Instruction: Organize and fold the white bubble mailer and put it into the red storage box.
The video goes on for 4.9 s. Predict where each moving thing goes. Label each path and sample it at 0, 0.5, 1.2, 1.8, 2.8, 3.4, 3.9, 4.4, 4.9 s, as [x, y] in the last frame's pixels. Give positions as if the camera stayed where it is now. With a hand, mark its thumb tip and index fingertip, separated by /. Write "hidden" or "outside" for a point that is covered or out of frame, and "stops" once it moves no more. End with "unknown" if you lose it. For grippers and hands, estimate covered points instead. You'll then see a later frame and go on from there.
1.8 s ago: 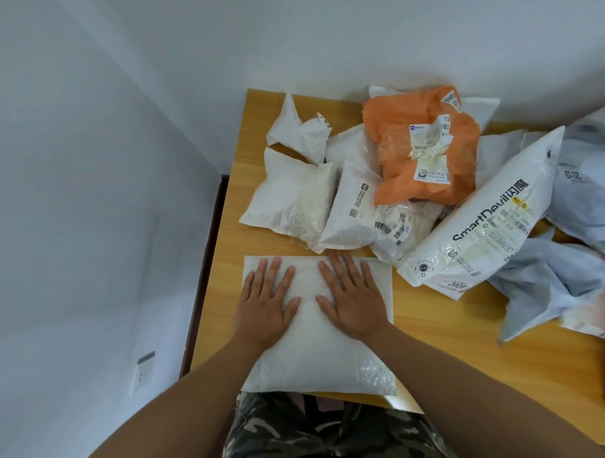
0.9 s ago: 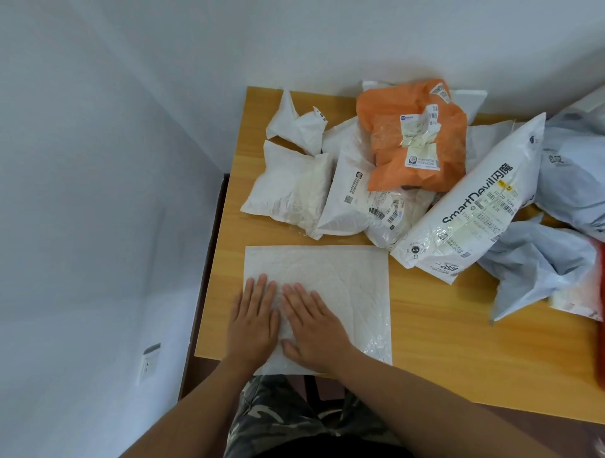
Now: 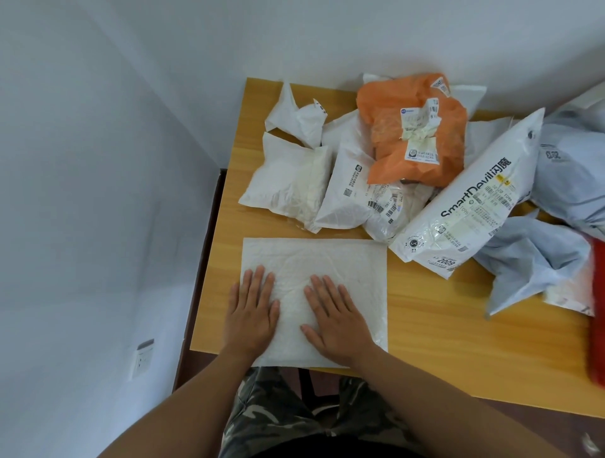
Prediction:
white bubble mailer: [313, 302] [313, 302] [313, 299] [314, 302] [313, 313] [385, 251] [562, 229] outside hidden
left hand: [273, 301]/[266, 273] [274, 298]/[267, 272] [273, 301]/[266, 273] [285, 301]/[268, 276] [242, 272]/[240, 273] [289, 200]/[305, 196] [503, 136]/[501, 127] outside unknown
right hand: [306, 321]/[312, 285] [294, 347]/[291, 311] [320, 340]/[322, 305] [342, 309]/[354, 283] [376, 301]/[380, 285] [479, 257]/[481, 253] outside outside outside

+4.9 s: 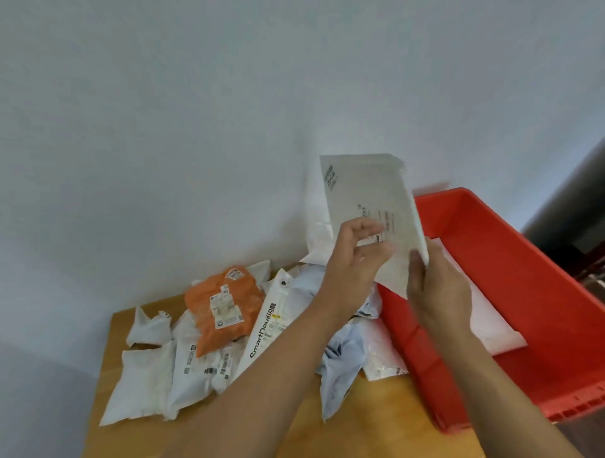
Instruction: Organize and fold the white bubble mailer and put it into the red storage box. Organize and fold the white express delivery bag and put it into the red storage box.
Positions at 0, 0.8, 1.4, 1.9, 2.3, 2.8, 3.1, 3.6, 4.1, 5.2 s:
white bubble mailer: [373, 215] [443, 280] [448, 284] [427, 273] [421, 282] [419, 276] [428, 270] [428, 270] [428, 270] hidden
white SmartDevil delivery bag: [272, 321] [272, 321] [272, 321] [272, 321] [272, 321] [272, 321] [272, 321] [272, 321] [278, 348] outside
left hand: [393, 246]/[381, 228] [408, 297]/[408, 282] [425, 295]/[398, 266] [422, 296]/[395, 267] [422, 297]/[395, 267] [422, 297]/[395, 268] [413, 291]/[392, 270] [286, 331]/[255, 309] [273, 350]/[267, 338] outside/[177, 447]
right hand: [415, 255]/[417, 240] [466, 307]/[465, 304] [503, 302]/[502, 299] [477, 271]/[478, 261] [452, 304]/[474, 308] [429, 301]/[437, 311] [442, 270]/[451, 272] [321, 287]/[319, 282] [301, 361]/[297, 356] outside/[236, 422]

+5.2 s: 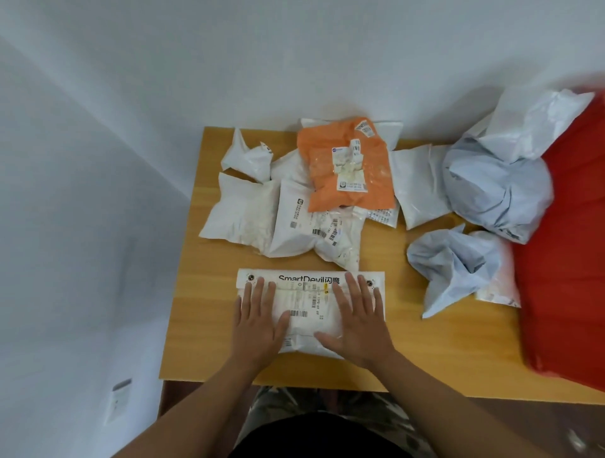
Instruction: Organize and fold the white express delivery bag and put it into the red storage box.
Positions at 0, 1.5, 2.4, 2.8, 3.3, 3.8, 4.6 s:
left hand: [287, 310]/[271, 282] [296, 342]/[291, 287] [306, 335]/[299, 287] stops
right hand: [314, 332]/[333, 284] [315, 342]/[319, 287] [309, 340]/[315, 286] [308, 332]/[312, 284] [319, 330]/[329, 280] [312, 328]/[319, 283] [324, 326]/[333, 279]

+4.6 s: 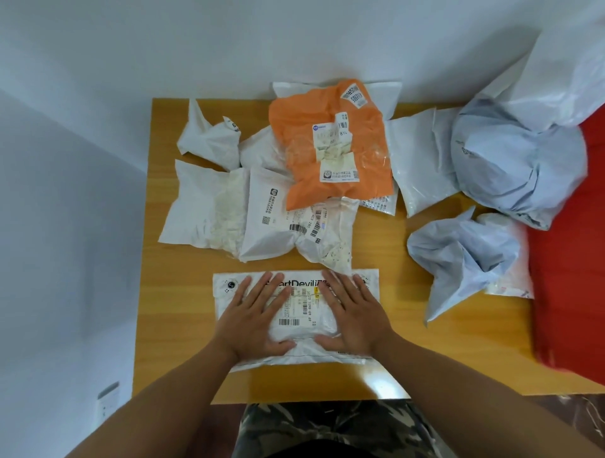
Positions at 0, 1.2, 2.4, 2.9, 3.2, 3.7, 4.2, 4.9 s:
white SmartDevil delivery bag: [297, 316] [300, 316] [299, 318] [298, 317] [298, 317] [299, 324] [249, 281] [271, 311]
left hand: [294, 342]/[286, 286] [289, 334]/[274, 287] [292, 342]/[268, 287] [292, 341]/[269, 287] [291, 342]/[269, 288] [292, 350]/[272, 289] [118, 232]/[155, 235] [206, 328]/[193, 313]
right hand: [315, 334]/[323, 279] [277, 331]/[281, 288] [302, 339]/[312, 284] [326, 319]/[345, 273] [326, 318]/[341, 274] [364, 309]/[358, 289] [351, 297]/[346, 278] [328, 374]/[328, 329]

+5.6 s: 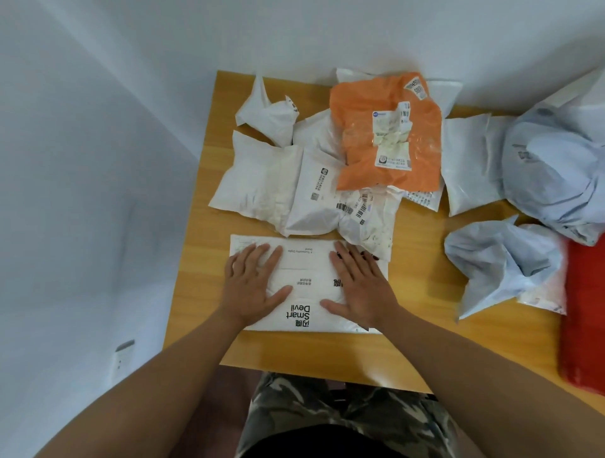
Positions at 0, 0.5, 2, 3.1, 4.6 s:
white SmartDevil delivery bag: [307, 284] [309, 284] [309, 284] [308, 285] [369, 297]
left hand: [290, 283]/[276, 250] [304, 308]/[296, 255] [304, 305]/[295, 251] [285, 311]/[269, 262] [283, 283]/[298, 273]
right hand: [321, 299]/[335, 255] [315, 308]/[335, 256] [324, 305]/[340, 251] [330, 304]/[346, 251] [470, 319]/[460, 306]

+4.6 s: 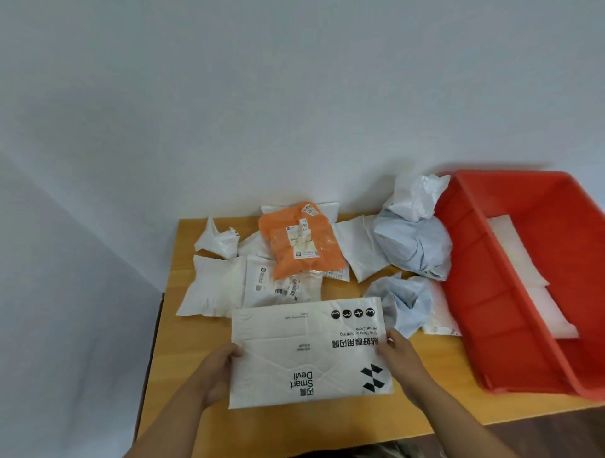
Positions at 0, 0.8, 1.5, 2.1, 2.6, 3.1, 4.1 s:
white SmartDevil delivery bag: [310, 351] [430, 220] [591, 218] outside [579, 278] [513, 326] [531, 325]
left hand: [243, 358]/[255, 350] [368, 255]/[367, 235] [495, 199]/[501, 188] [527, 214]/[554, 202] [526, 232]/[544, 232] [522, 256]/[536, 259] [509, 264]/[520, 265]
right hand: [380, 347]/[371, 339] [464, 263]/[456, 258] outside outside [584, 313]/[592, 308] [540, 332]/[541, 341] [485, 319]/[508, 299]

